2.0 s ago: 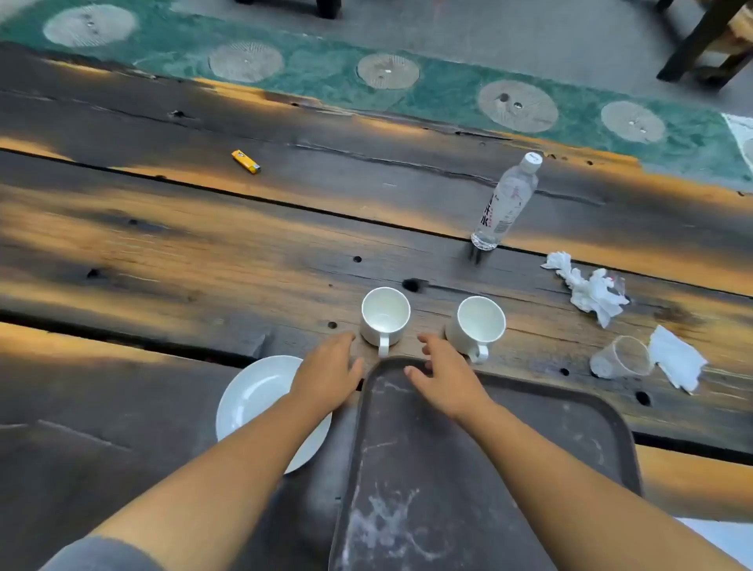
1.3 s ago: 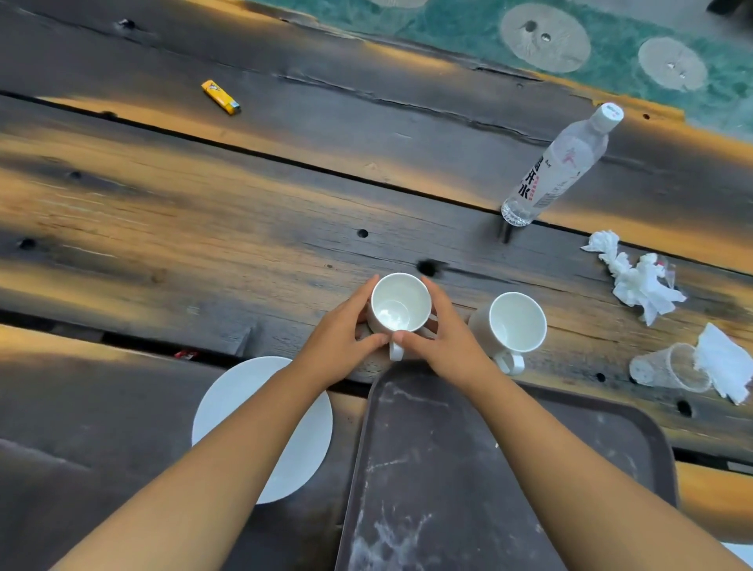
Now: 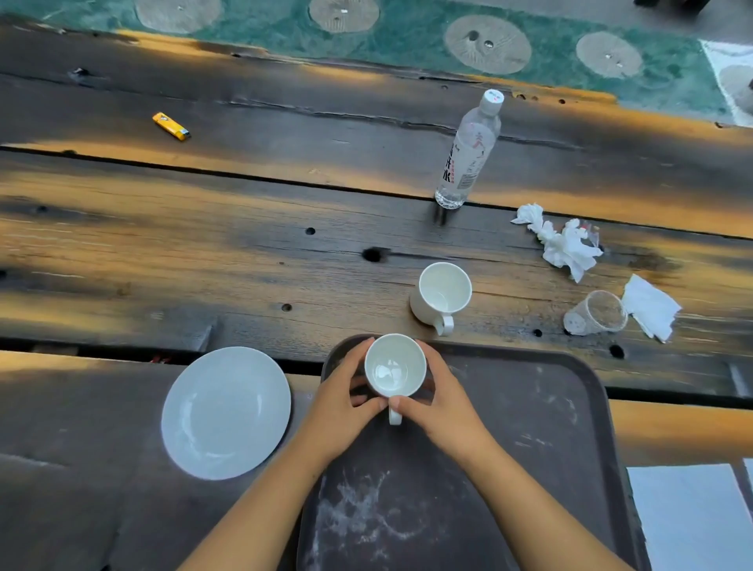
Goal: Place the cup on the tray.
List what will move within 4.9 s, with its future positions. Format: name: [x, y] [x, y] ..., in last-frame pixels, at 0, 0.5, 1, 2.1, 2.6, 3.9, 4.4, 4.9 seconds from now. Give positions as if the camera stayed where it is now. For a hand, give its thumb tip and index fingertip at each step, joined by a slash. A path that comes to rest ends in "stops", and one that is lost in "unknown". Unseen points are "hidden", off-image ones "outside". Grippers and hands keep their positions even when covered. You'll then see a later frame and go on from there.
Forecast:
white ceramic mug: [441, 294] [441, 294] [441, 294] [441, 294] [441, 294] [448, 286] [513, 306] [534, 381]
left hand: [385, 402]/[377, 342] [387, 409]/[378, 350] [390, 409]/[376, 347] [472, 414]/[457, 373] [431, 325]/[426, 303] [446, 316]/[444, 266] [509, 341]/[504, 279] [533, 418]/[518, 364]
right hand: [391, 401]/[403, 343] [391, 410]/[403, 355] [392, 412]/[401, 355] [520, 420]/[515, 364] [494, 343]/[495, 308] [453, 317]/[453, 270] [513, 340]/[517, 286] [534, 416]/[536, 355]

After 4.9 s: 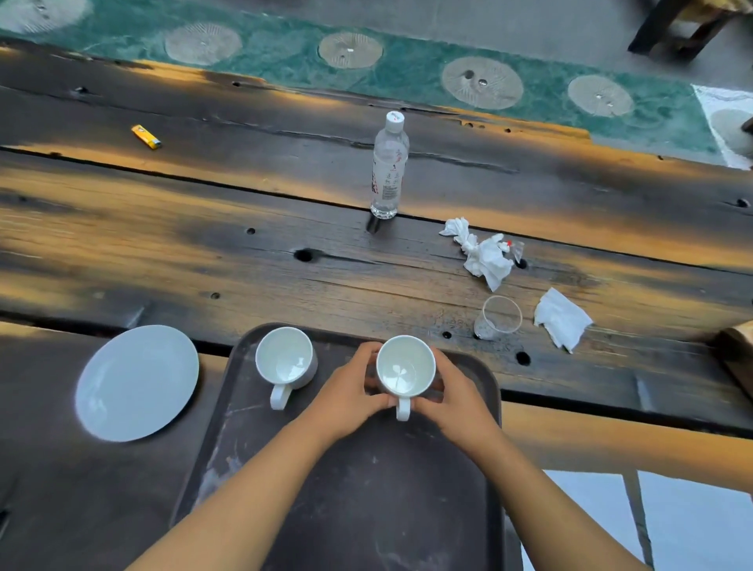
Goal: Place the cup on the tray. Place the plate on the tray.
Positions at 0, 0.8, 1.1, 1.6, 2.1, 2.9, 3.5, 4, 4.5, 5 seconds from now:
white ceramic mug: [406, 369] [430, 380] [429, 378] stops
white round plate: [136, 383] [136, 383] [136, 383] [136, 383] [136, 383] [136, 383] [139, 384] [148, 379] [146, 384] [164, 437]
left hand: [401, 403]/[394, 352] [427, 412]/[417, 361] [424, 412]/[417, 361] [423, 411]/[416, 359] [399, 422]/[385, 367] [219, 461]/[222, 441] [75, 427]/[82, 414] [79, 400]/[90, 377] [85, 400]/[85, 375] [101, 441]/[106, 418]
right hand: [401, 400]/[408, 343] [425, 407]/[434, 357] [423, 408]/[432, 357] [423, 407]/[433, 357] [433, 422]/[441, 380] [269, 462]/[276, 435] [185, 384]/[192, 362] [199, 363]/[195, 354] [202, 370]/[198, 364] [226, 432]/[217, 422]

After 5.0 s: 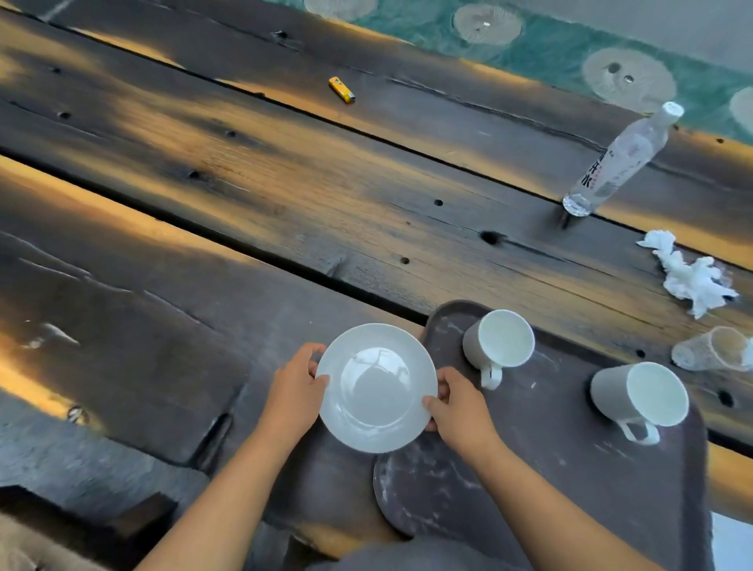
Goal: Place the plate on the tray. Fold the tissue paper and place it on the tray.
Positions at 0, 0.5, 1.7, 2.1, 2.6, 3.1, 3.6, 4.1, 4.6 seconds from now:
white round plate: [375, 387] [438, 445] [464, 462] stops
white tissue sheet: [732, 546] [732, 546] [732, 546] [732, 546] [732, 546] [732, 546] [732, 546] [732, 546] outside
left hand: [323, 376]/[332, 357] [382, 422]/[394, 415] [415, 430]/[417, 423] [416, 425]/[418, 411] [409, 434]/[415, 416] [488, 452]/[491, 431] [650, 535]/[639, 506] outside outside
right hand: [430, 398]/[424, 386] [494, 466]/[487, 448] [517, 492]/[519, 489] [518, 490]/[519, 486] [518, 485]/[520, 480] [553, 491]/[560, 474] [723, 568]/[722, 547] outside outside

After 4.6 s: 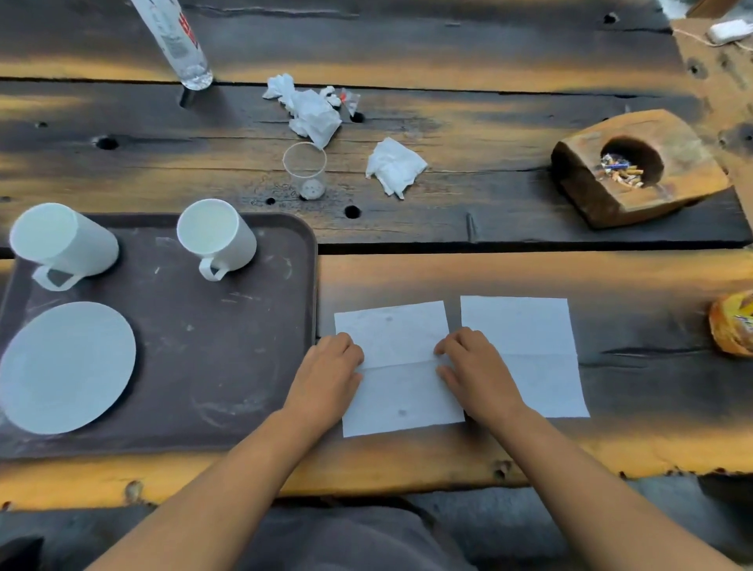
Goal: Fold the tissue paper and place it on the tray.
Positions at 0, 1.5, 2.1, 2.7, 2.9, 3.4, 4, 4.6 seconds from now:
white tissue sheet: [397, 366] [365, 356] [341, 366] [329, 370] [312, 373] [245, 374] [225, 371] [229, 369]
left hand: [355, 367]/[359, 359] [313, 324]/[315, 325] [284, 326]/[285, 313] [279, 352]/[291, 345] [262, 359]/[273, 351] [187, 361]/[188, 363] [171, 357]/[142, 369] [175, 351]/[154, 359]
right hand: [448, 367]/[442, 352] [434, 324]/[442, 334] [385, 347]/[368, 338] [376, 344]/[358, 344] [357, 352]/[342, 354] [296, 356]/[301, 363] [279, 358]/[287, 365] [281, 353]/[291, 362]

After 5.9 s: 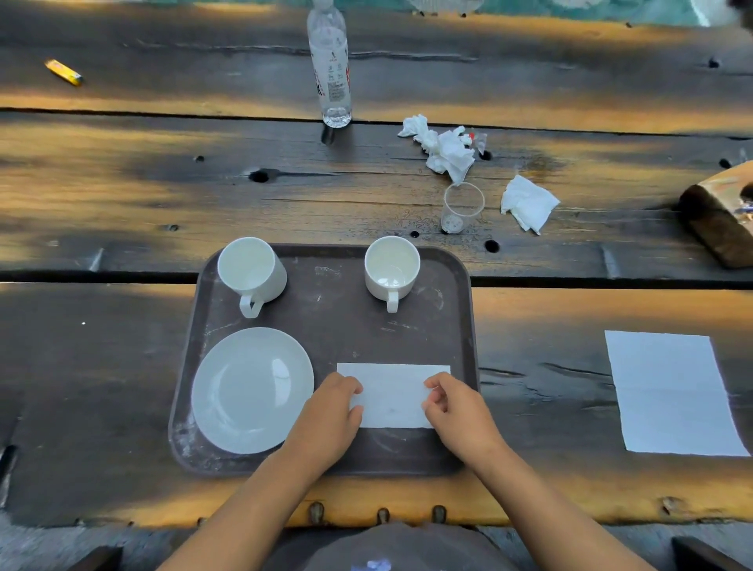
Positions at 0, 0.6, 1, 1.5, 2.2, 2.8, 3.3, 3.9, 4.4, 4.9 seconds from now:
white tissue sheet: [672, 391] [672, 391] [672, 391] [672, 391] [668, 390] [681, 389] [704, 385] [563, 386] [436, 398] [402, 400]
left hand: [359, 400]/[361, 384] [445, 390]/[445, 378] [566, 402]/[562, 397] [624, 391]/[618, 381] [627, 388]/[621, 378] [638, 384]/[642, 387] [652, 363]/[662, 370] [515, 361]/[519, 369] [382, 375]/[389, 380] [354, 385]/[355, 368]
right hand: [429, 399]/[424, 384] [484, 399]/[482, 383] [637, 407]/[628, 392] [716, 402]/[708, 387] [705, 395]/[712, 389] [724, 390]/[737, 392] outside [608, 360]/[625, 365] [486, 375]/[492, 377] [453, 381]/[454, 358]

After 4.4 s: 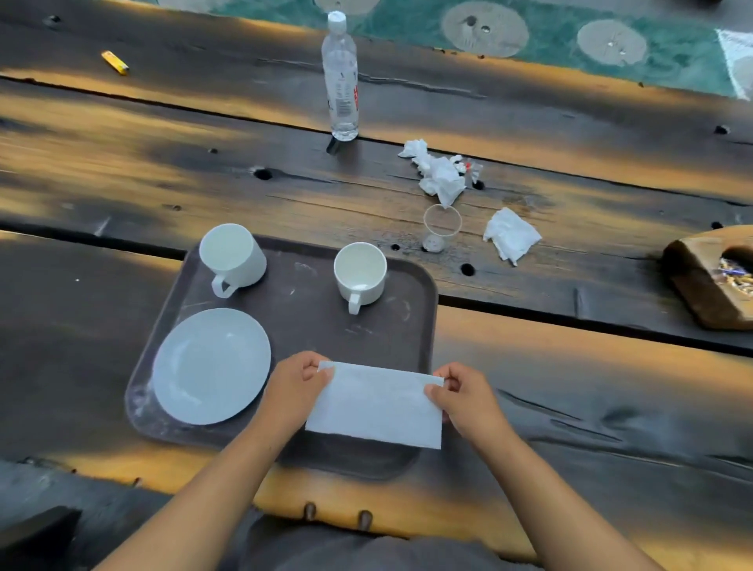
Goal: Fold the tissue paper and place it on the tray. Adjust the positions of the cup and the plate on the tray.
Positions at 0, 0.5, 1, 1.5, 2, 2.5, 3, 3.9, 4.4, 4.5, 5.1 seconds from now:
white tissue sheet: [376, 404] [348, 401] [349, 397] [347, 397] [345, 393] [345, 393] [338, 400] stops
left hand: [327, 371]/[332, 377] [303, 378]/[307, 362] [303, 369]/[309, 346] [298, 373]/[299, 349] [302, 420]/[321, 399] [307, 412]/[325, 389] [303, 416]/[320, 393] [180, 294]/[193, 292] [215, 283]/[214, 235] [220, 281]/[221, 233] [226, 281]/[228, 234]
right hand: [430, 391]/[434, 392] [400, 392]/[406, 370] [399, 389]/[409, 354] [388, 398]/[397, 370] [353, 442]/[353, 405] [358, 432]/[354, 409] [364, 424]/[359, 417] [256, 297]/[268, 285] [230, 282]/[249, 243] [221, 278]/[243, 237] [231, 282]/[238, 235]

